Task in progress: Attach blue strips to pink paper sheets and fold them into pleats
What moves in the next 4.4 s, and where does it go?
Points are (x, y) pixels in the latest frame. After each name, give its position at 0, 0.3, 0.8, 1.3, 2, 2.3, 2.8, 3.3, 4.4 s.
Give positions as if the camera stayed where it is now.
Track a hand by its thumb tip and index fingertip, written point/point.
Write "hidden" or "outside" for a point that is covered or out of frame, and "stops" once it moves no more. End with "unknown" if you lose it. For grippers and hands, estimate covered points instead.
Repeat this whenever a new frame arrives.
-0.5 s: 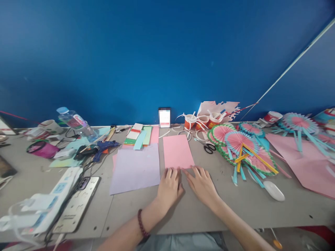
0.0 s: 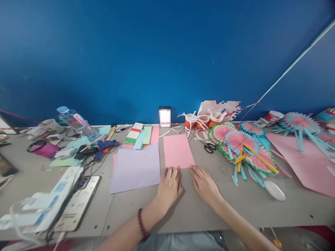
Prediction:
pink paper sheet with blue edge strips: (178, 151) (179, 151) (179, 151) (178, 152) (178, 151) (178, 151) (178, 151) (179, 152) (180, 161)
left hand: (178, 182)/(181, 169) (178, 183)/(181, 168) (179, 182)/(183, 168) (177, 182)/(178, 169) (176, 183)/(177, 169) (177, 183)/(175, 168) (177, 181)/(178, 168) (171, 172)/(175, 168) (160, 162)/(161, 160)
right hand: (194, 177)/(188, 168) (194, 177)/(188, 168) (194, 177)/(187, 168) (194, 177)/(187, 168) (194, 177)/(188, 167) (194, 177)/(189, 167) (194, 177)/(187, 167) (194, 176)/(188, 168) (183, 180)/(181, 182)

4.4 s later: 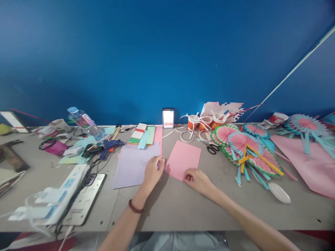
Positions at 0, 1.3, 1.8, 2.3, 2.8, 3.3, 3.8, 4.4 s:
pink paper sheet with blue edge strips: (183, 160) (188, 173) (186, 168) (183, 162) (182, 161) (178, 155) (176, 136) (176, 150)
left hand: (163, 161)/(164, 159) (182, 153)/(170, 159) (178, 151)/(167, 155) (171, 142)/(166, 150) (172, 142)/(168, 148) (167, 136)/(170, 137) (169, 159)/(172, 159) (171, 167)/(173, 168)
right hand: (186, 180)/(184, 181) (180, 145)/(181, 147) (185, 139)/(186, 143) (188, 136)/(190, 140) (188, 136)/(191, 139) (190, 134)/(189, 134) (195, 157)/(190, 156) (192, 165)/(190, 166)

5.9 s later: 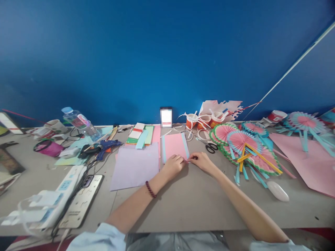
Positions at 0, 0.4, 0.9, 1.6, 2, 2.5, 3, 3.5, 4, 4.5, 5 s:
left hand: (184, 164)/(185, 164) (183, 164)/(184, 164) (183, 166)/(184, 166) (183, 169)/(184, 169) (184, 170)/(186, 169) (182, 164)/(183, 165) (178, 162)/(179, 163) (180, 162)/(177, 164) (179, 162)/(177, 164) (177, 163)/(177, 162) (176, 162)/(174, 162)
right hand: (189, 159)/(188, 162) (189, 160)/(188, 162) (189, 160)/(189, 162) (189, 159)/(189, 162) (190, 165)/(186, 165) (194, 172)/(185, 165) stops

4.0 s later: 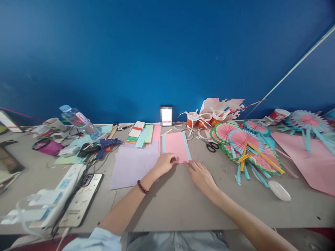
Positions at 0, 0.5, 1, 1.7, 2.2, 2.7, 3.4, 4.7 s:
left hand: (179, 161)/(177, 163) (178, 162)/(177, 162) (177, 161)/(175, 162) (177, 162)/(175, 162) (174, 162)/(172, 162) (174, 161)/(176, 163) (173, 162)/(172, 162) (167, 173)/(173, 168)

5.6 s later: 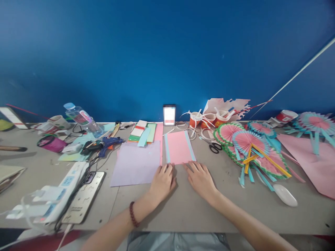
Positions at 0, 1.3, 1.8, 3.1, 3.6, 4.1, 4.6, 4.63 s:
pink paper sheet with blue edge strips: (178, 148) (178, 148) (179, 149) (179, 148) (179, 149) (187, 156) (191, 183) (191, 185)
left hand: (174, 177)/(176, 166) (176, 179)/(177, 164) (180, 179)/(179, 164) (174, 180)/(175, 168) (175, 179)/(177, 165) (170, 170)/(173, 162) (173, 172)/(176, 164) (173, 173)/(177, 164)
right hand: (190, 174)/(183, 164) (191, 173)/(185, 163) (188, 174)/(184, 164) (192, 174)/(189, 164) (191, 173)/(187, 163) (183, 185)/(179, 176) (184, 186)/(175, 179) (184, 184)/(176, 177)

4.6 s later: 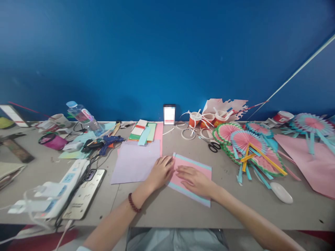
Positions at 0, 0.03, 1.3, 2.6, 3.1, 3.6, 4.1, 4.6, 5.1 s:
pink paper sheet with blue edge strips: (191, 179) (190, 181) (186, 167) (185, 165) (185, 165) (186, 169) (185, 172) (182, 175) (186, 154)
left hand: (173, 169)/(176, 161) (173, 170)/(177, 162) (182, 159)/(181, 149) (169, 150)/(175, 147) (166, 148)/(171, 140) (172, 150)/(175, 149) (174, 151)/(177, 150) (183, 148)/(183, 153) (183, 135)/(183, 138)
right hand: (183, 182)/(175, 175) (184, 180)/(176, 174) (187, 155)/(185, 147) (193, 152)/(187, 146) (198, 146)/(192, 143) (191, 148)/(188, 145) (193, 147)/(190, 148) (188, 149)/(186, 145) (185, 136)/(185, 135)

